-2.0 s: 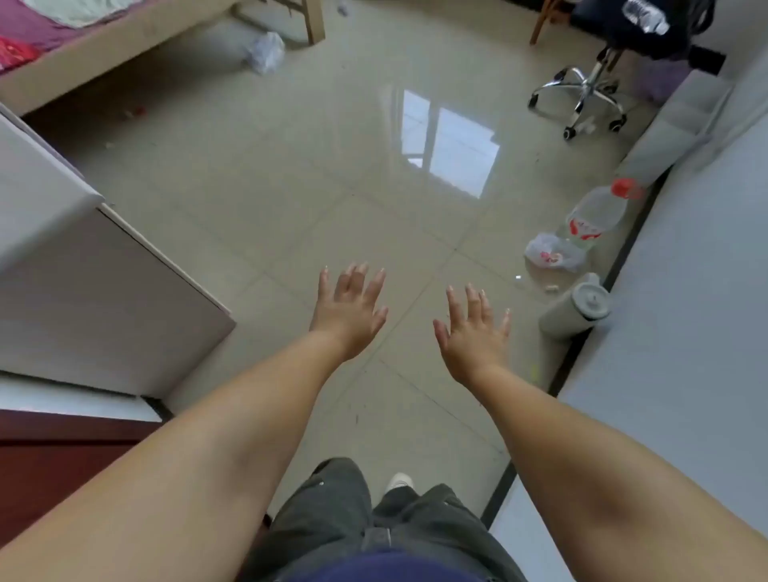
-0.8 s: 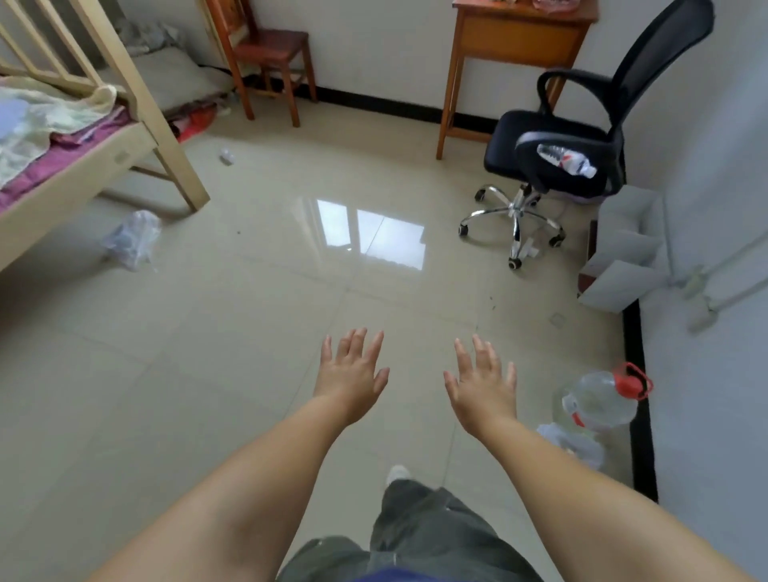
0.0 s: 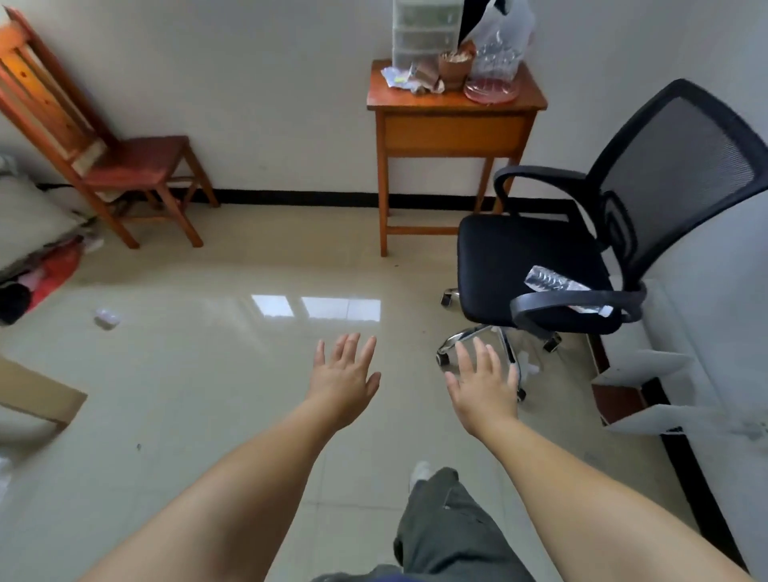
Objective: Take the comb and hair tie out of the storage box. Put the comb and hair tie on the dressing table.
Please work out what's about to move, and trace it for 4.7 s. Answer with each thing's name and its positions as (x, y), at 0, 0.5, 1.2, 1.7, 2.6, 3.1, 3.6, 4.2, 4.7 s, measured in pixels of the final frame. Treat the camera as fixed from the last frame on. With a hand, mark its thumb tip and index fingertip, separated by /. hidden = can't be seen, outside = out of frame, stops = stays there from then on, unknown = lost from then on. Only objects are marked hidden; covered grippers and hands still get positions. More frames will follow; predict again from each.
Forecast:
teal wide-tooth comb: hidden hidden hidden hidden (421, 9) (421, 36) (425, 31) (394, 4) (284, 91)
beige and yellow hair tie: hidden hidden hidden hidden (411, 34) (413, 46) (394, 34) (370, 18) (274, 119)
left hand: (375, 368)/(368, 332) (383, 184)/(374, 169) (394, 36)/(390, 22) (400, 1)/(399, 6) (411, 22)/(410, 23) (404, 34)/(406, 32) (410, 26)/(409, 27) (366, 14)/(368, 11) (271, 111)/(266, 107)
right hand: (451, 371)/(461, 342) (434, 182)/(440, 168) (421, 46)/(429, 46) (427, 28)/(426, 19) (432, 14)/(428, 17) (425, 41)/(434, 36) (431, 36)/(435, 32) (401, 14)/(401, 16) (296, 88)/(300, 96)

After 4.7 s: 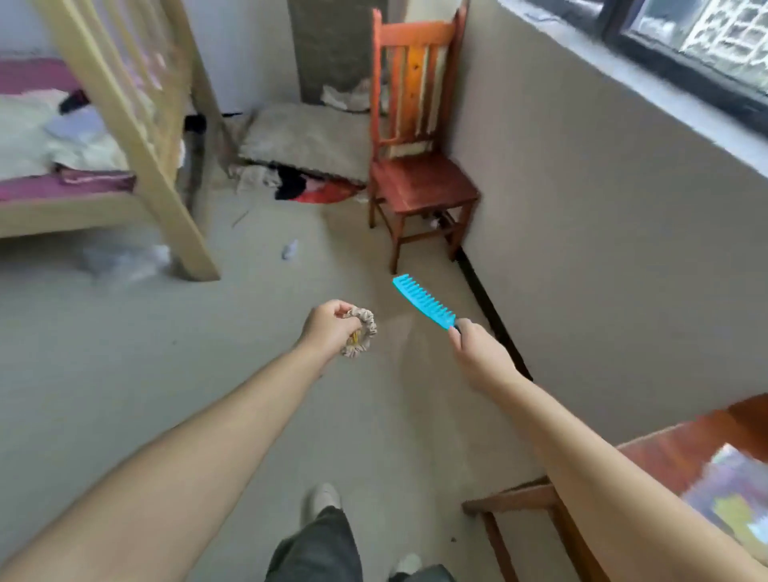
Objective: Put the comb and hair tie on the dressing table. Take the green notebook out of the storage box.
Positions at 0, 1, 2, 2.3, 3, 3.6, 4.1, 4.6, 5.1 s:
teal wide-tooth comb: (434, 310) outside outside outside outside outside outside outside hidden
beige and yellow hair tie: (358, 331) outside outside outside outside outside outside outside hidden
left hand: (358, 323)/(361, 313) outside outside outside outside outside outside outside outside
right hand: (449, 327)/(457, 334) outside outside outside outside outside outside outside outside

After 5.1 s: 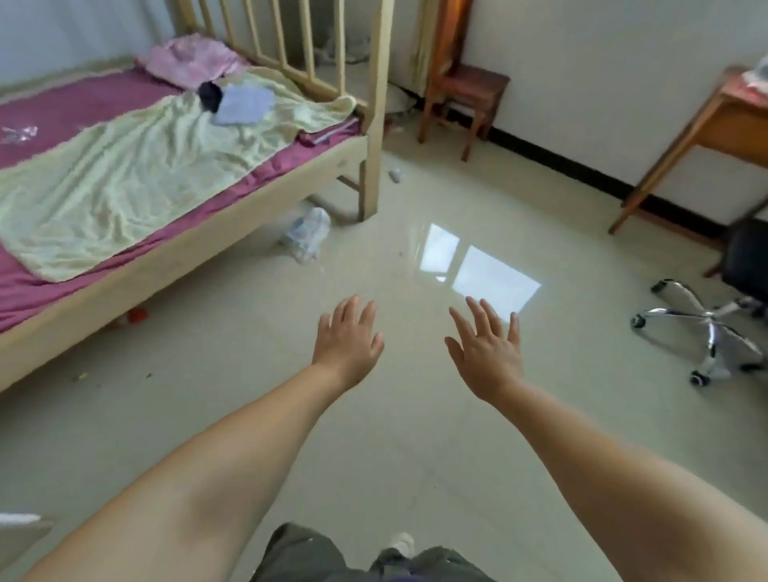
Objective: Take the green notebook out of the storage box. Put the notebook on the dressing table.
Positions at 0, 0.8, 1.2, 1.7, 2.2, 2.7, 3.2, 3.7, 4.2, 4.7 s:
green cartoon notebook: hidden outside outside outside outside outside outside outside outside (708, 56)
left hand: (378, 333)/(370, 300) (671, 178)/(674, 164) (729, 142)/(729, 131) outside outside outside outside outside outside (719, 59)/(721, 52)
right hand: (449, 337)/(454, 306) (727, 212)/(742, 205) outside outside outside outside outside outside outside (736, 53)/(727, 49)

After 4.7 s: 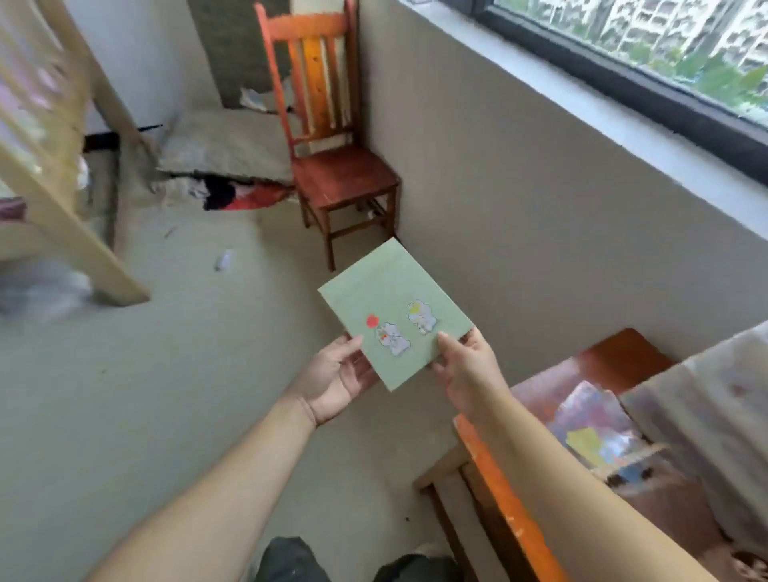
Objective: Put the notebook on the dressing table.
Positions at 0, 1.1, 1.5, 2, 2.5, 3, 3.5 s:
green cartoon notebook: (395, 313) outside outside outside hidden hidden hidden
left hand: (366, 343)/(378, 329) outside outside unknown
right hand: (434, 342)/(430, 320) outside outside outside unknown

